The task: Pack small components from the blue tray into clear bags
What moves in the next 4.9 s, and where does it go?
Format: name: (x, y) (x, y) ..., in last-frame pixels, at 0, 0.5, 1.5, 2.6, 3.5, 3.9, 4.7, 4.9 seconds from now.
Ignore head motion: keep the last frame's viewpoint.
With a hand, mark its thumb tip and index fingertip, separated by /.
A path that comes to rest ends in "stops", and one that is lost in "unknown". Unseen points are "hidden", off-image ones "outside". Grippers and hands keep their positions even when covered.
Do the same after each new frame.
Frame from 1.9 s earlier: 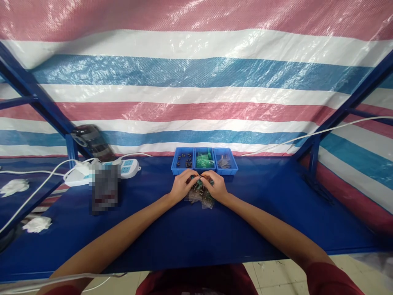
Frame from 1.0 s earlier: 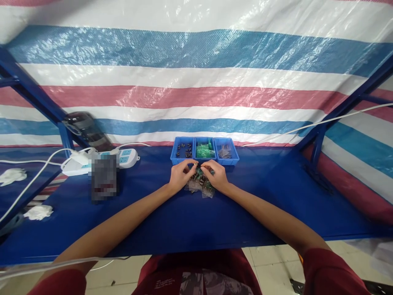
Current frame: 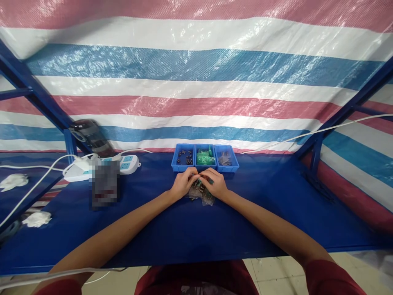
left hand: (198, 177)/(197, 175) (197, 174)/(200, 170) (197, 176)/(197, 171) (198, 181)/(199, 176) (201, 204)/(208, 181) (205, 198)/(207, 179) stops
right hand: (201, 178)/(199, 176) (204, 175)/(201, 176) (204, 175)/(202, 179) (208, 172)/(204, 175) (207, 205)/(212, 181) (208, 192)/(211, 183) (218, 185)/(215, 183) (218, 185)/(214, 182)

